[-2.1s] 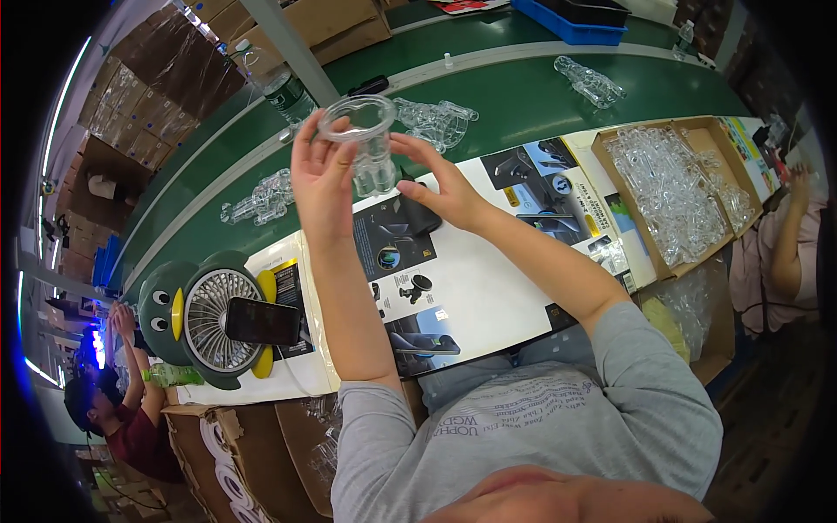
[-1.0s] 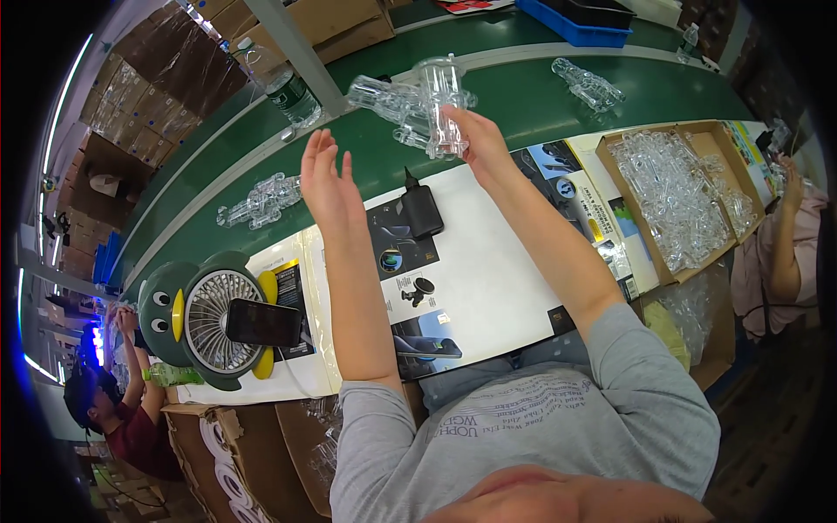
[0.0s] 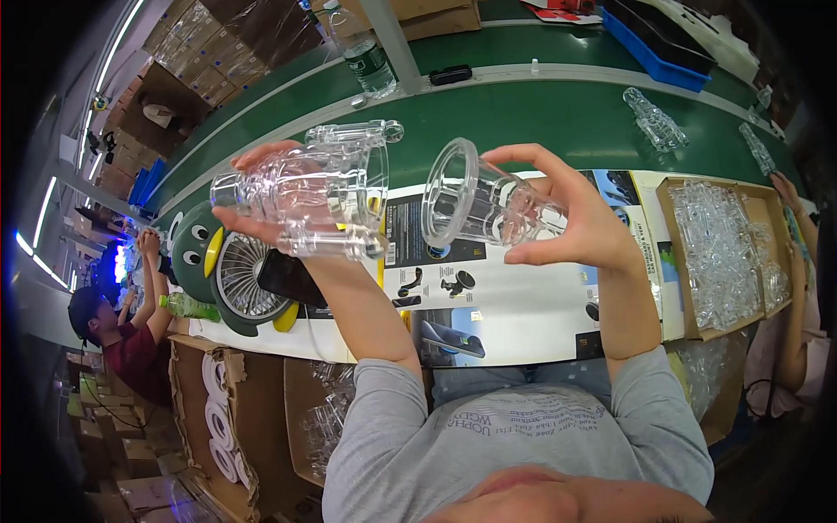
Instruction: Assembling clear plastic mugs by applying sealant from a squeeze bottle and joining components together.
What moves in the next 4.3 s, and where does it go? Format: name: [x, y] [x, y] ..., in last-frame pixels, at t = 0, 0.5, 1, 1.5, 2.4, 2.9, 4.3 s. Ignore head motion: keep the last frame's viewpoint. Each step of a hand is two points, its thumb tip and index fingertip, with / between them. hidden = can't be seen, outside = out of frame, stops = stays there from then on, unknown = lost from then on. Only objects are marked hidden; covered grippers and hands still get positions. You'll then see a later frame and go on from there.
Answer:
clear plastic legs piece with round rim: [490, 205] [481, 227] [481, 229] [481, 231] [467, 270] [473, 282] [555, 124]
clear plastic figure body with arms: [314, 190] [312, 217] [313, 219] [314, 220] [331, 309] [339, 320] [498, 125]
left hand: [215, 214]/[234, 169] [204, 269]/[205, 189] [206, 274]/[206, 190] [211, 270]/[210, 188] [272, 431]/[158, 296] [273, 439]/[186, 321] [223, 209]/[203, 195]
right hand: [516, 258]/[492, 162] [498, 275]/[477, 197] [496, 278]/[475, 201] [496, 278]/[473, 203] [467, 281]/[455, 236] [485, 281]/[468, 251] [557, 137]/[549, 115]

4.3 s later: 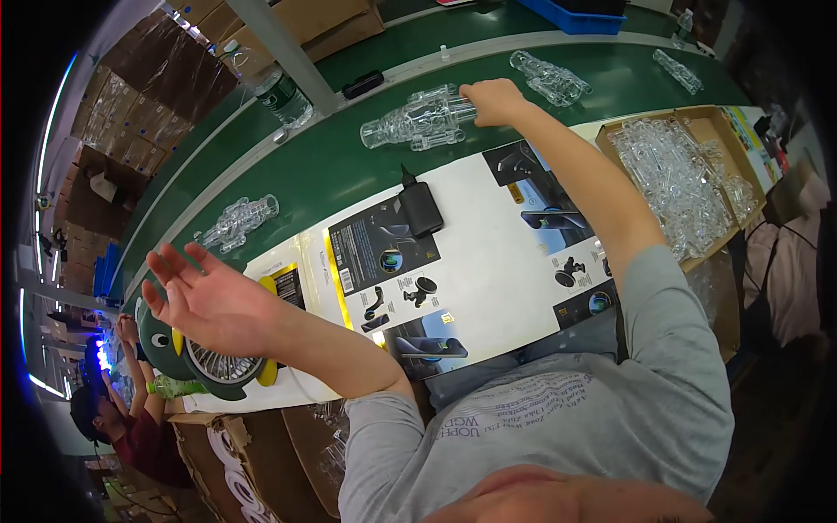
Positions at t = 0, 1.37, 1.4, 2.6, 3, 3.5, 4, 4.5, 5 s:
clear plastic legs piece with round rim: [476, 105] [465, 127] [465, 127] [465, 127] [465, 127] hidden hidden hidden hidden
clear plastic figure body with arms: [418, 122] [399, 145] stops
black squeeze bottle: [420, 207] [420, 207] [420, 207] [432, 220] [605, 267] [605, 274] [610, 310] [599, 317] [604, 337]
clear plastic legs piece with round rim: hidden hidden hidden [331, 452] [414, 361] [452, 364] [463, 358] [468, 363] [466, 365]
left hand: [166, 293]/[145, 283] [345, 412]/[342, 412] [357, 412]/[351, 410] [304, 454]/[316, 439] [385, 371]/[415, 350] [475, 374]/[456, 342] [490, 361]/[458, 328] [488, 356]/[455, 331] [485, 360]/[454, 334]
right hand: [481, 116]/[467, 97] [516, 311]/[526, 313] [516, 310]/[527, 312] [452, 216]/[417, 225] [620, 268]/[601, 225] [627, 260]/[604, 255] [632, 302]/[602, 269] [616, 317]/[591, 276] [613, 343]/[599, 325]

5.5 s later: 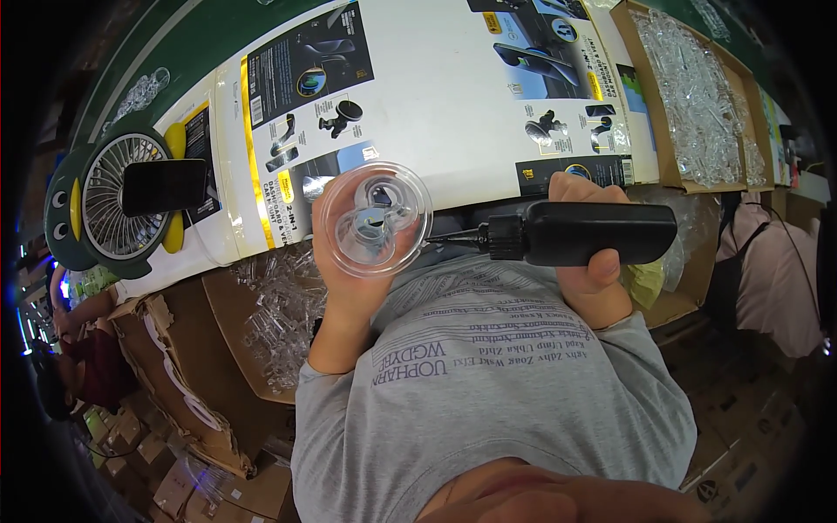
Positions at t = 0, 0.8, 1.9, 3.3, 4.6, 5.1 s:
black squeeze bottle: [588, 234] [595, 224] [598, 214] stops
clear plastic legs piece with round rim: [375, 220] [373, 229] [375, 231] [367, 229] [373, 258] [376, 278]
left hand: [412, 218]/[364, 174] [411, 225]/[370, 173] [406, 243]/[345, 185] [350, 230]/[336, 173] [350, 249]/[365, 200] [369, 261]/[378, 227]
right hand: [609, 272]/[577, 220] [612, 253]/[584, 210] [622, 235]/[587, 184] [617, 237]/[586, 198] [629, 231]/[585, 192] [628, 223]/[582, 186]

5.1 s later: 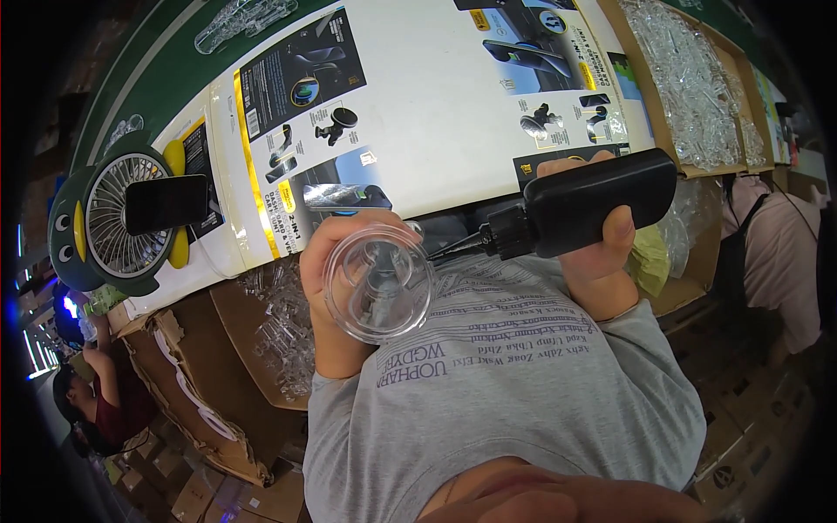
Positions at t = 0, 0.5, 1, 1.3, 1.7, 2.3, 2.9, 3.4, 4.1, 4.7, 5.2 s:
black squeeze bottle: [591, 203] [583, 199] [572, 195] [565, 195] [558, 194] [546, 184] [532, 172] [524, 166] [518, 162] [459, 7] [476, 0]
clear plastic legs piece with round rim: [379, 281] [384, 298] [383, 314] [382, 323] [380, 328] [378, 330] [380, 333] [383, 332] [389, 329] [327, 274] [303, 108]
left hand: [371, 265]/[379, 231] [368, 282]/[398, 251] [371, 296]/[406, 268] [361, 301]/[408, 286] [358, 301]/[410, 302] [359, 302]/[418, 306] [368, 305]/[426, 320] [373, 306]/[427, 329] [382, 303]/[426, 329] [289, 251]/[345, 233] [278, 124]/[279, 70]
right hand: [627, 212]/[580, 177] [622, 199]/[571, 174] [609, 195]/[556, 169] [599, 193]/[550, 169] [587, 191]/[545, 161] [564, 189]/[524, 139] [541, 178]/[506, 109] [530, 172]/[494, 107] [535, 175]/[497, 109] [473, 29]/outside [483, 7]/outside

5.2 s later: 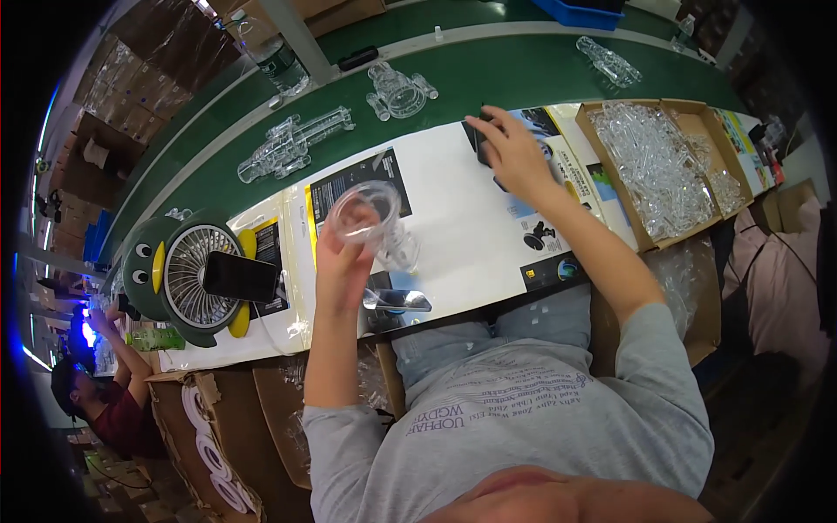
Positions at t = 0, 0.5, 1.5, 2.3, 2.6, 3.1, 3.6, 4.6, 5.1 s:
clear plastic legs piece with round rim: [375, 228] [419, 114] [417, 202] [426, 192] [425, 191] [426, 192] [427, 193] [429, 195] [435, 210]
clear plastic figure body with arms: [399, 92] [399, 92] [398, 157] [328, 183] [339, 184] [344, 185] [344, 184] [344, 186] [341, 180]
left hand: [361, 236]/[356, 196] [373, 167]/[360, 152] [349, 163]/[373, 158] [274, 179]/[293, 159] [281, 174]/[299, 154] [288, 170]/[306, 151] [290, 170]/[307, 151] [290, 174]/[307, 155] [279, 167]/[284, 114]
right hand: [491, 149]/[472, 123] [401, 125]/[403, 122] [433, 211]/[418, 182] [433, 222]/[427, 174] [433, 220]/[421, 169] [434, 219]/[419, 170] [434, 220]/[418, 170] [436, 216]/[420, 169] [431, 235]/[420, 189]

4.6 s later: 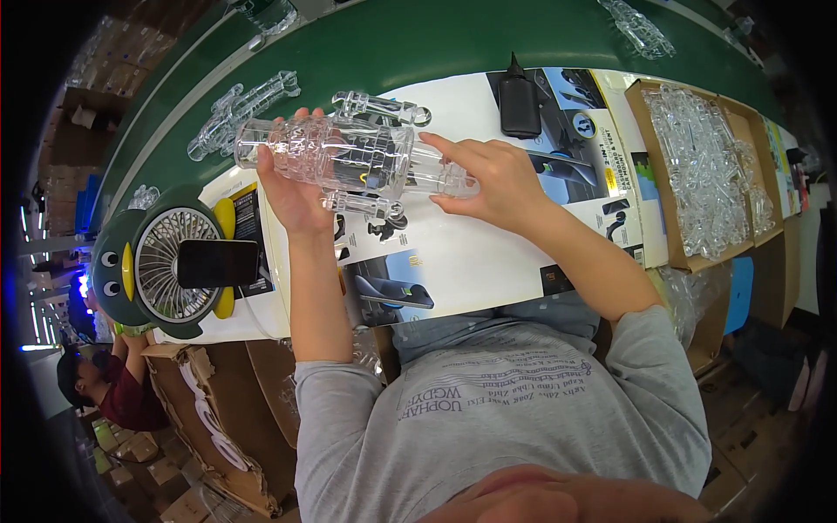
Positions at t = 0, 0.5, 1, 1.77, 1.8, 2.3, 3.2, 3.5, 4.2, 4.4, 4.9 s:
clear plastic legs piece with round rim: [438, 171] [445, 196] [446, 202] [445, 194] [446, 193] [488, 220] [503, 200] [504, 199] [458, 196] [458, 188] [544, 69]
clear plastic figure body with arms: [331, 154] [320, 175] [341, 185] [329, 160] [330, 150] [372, 100] [391, 85] [396, 84] [361, 162] [365, 148] [441, 16]
left hand: [258, 148]/[282, 118] [215, 191]/[223, 93] [222, 218]/[228, 97] [203, 158]/[240, 65] [204, 142]/[247, 55] [289, 30]/[331, 19] [316, 30]/[332, 30] [332, 30]/[341, 35] [165, 242]/[232, 39] [169, 213]/[251, 24] [252, 80]/[271, 61]
right hand: [446, 196]/[428, 138] [437, 227]/[427, 168] [442, 237]/[437, 180] [443, 226]/[439, 175] [442, 227]/[437, 175] [468, 212]/[411, 200] [510, 145]/[413, 196] [508, 132]/[429, 195] [442, 234]/[439, 169] [443, 220]/[448, 165] [524, 84]/[544, 40]

